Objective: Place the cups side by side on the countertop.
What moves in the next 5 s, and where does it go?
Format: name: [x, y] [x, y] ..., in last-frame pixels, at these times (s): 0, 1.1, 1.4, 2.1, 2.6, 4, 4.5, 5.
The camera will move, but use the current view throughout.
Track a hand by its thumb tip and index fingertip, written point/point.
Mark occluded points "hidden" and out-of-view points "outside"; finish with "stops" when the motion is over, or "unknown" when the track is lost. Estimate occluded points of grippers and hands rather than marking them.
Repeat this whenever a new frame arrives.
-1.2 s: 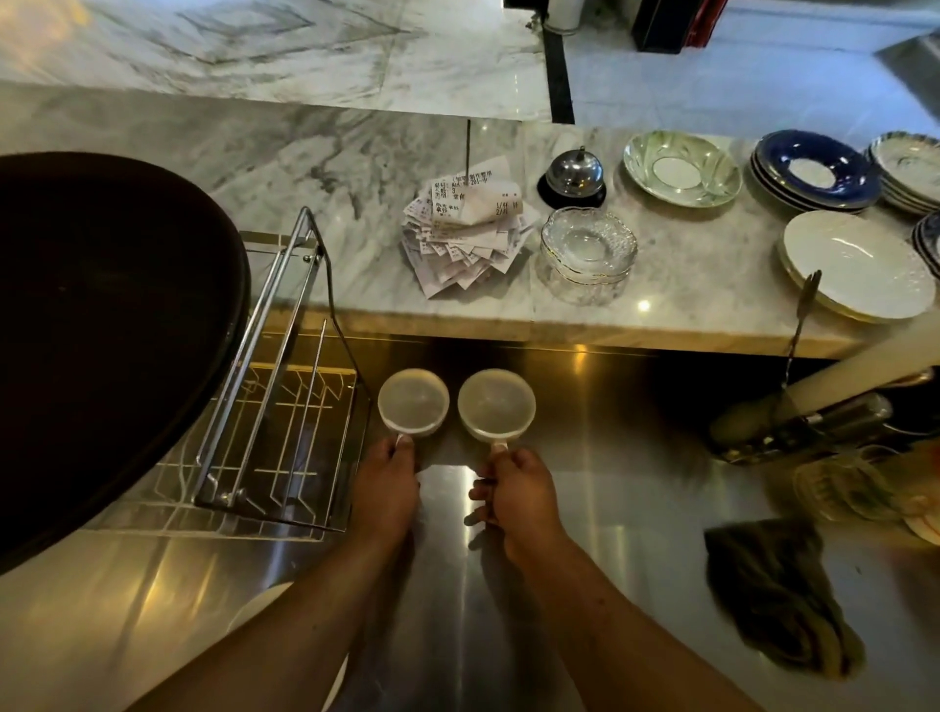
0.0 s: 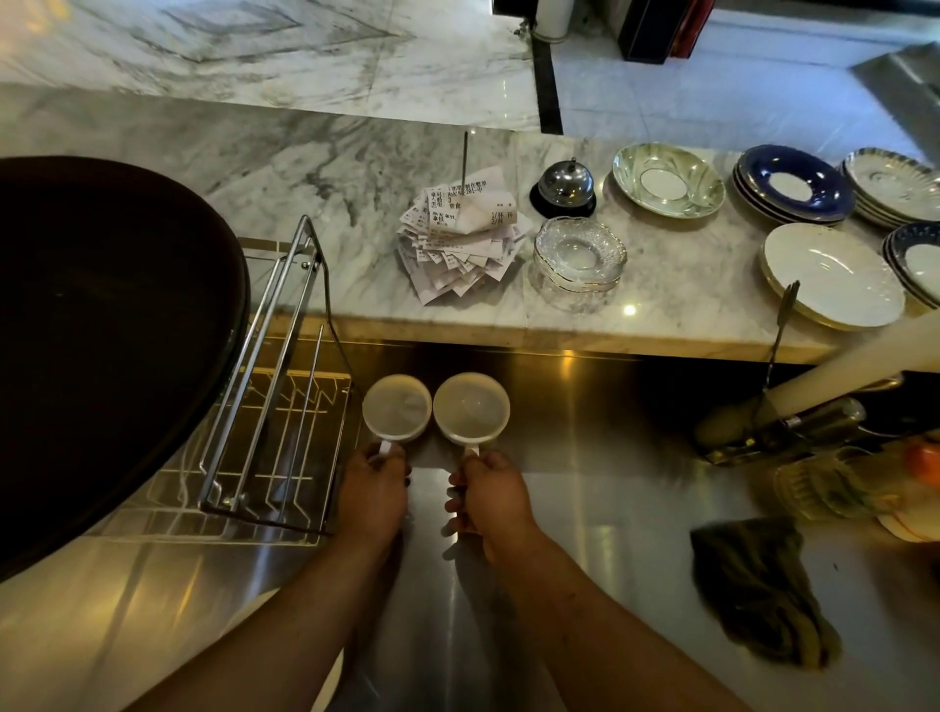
dark cup with white interior: hidden outside outside outside outside [466, 581] [516, 499] [543, 443]
wide shallow white cup: [284, 647] [284, 647] [284, 647] [288, 653] [263, 664] [604, 582] [625, 514] [629, 461]
left hand: [394, 445]/[398, 445] [407, 700]/[393, 605] outside/[263, 696] outside outside [427, 672]/[445, 688] [498, 557]/[510, 562] [542, 489]/[548, 490]
right hand: [467, 455]/[459, 459] [475, 682]/[509, 596] outside/[451, 661] outside/[344, 666] outside [643, 665]/[647, 638] [655, 574]/[659, 553] [663, 508]/[663, 489]

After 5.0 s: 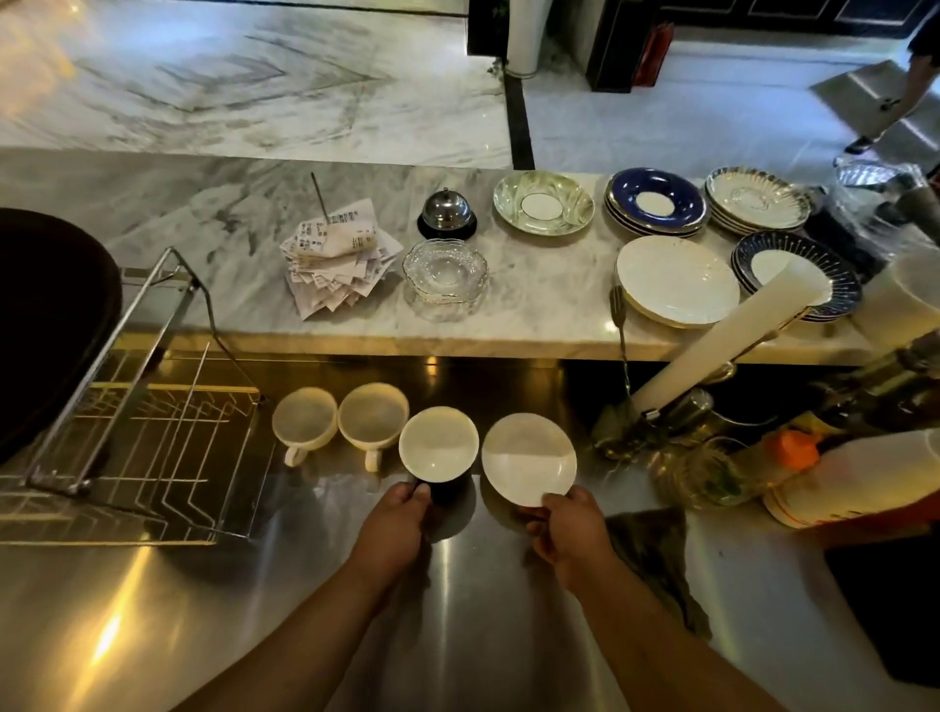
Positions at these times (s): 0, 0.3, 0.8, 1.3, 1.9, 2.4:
dark cup with white interior: [439, 445] [445, 430] stops
wide shallow white cup: [529, 460] [530, 441] [519, 429] stops
left hand: [421, 483]/[433, 485] [431, 460]/[441, 466] [435, 453]/[446, 460] [435, 456]/[444, 472] [439, 456]/[444, 467] [442, 483]/[430, 458]
right hand: [548, 501]/[555, 484] [547, 477]/[551, 466] [536, 467]/[537, 457] [532, 465]/[535, 457] [523, 463]/[535, 474] [532, 473]/[547, 475]

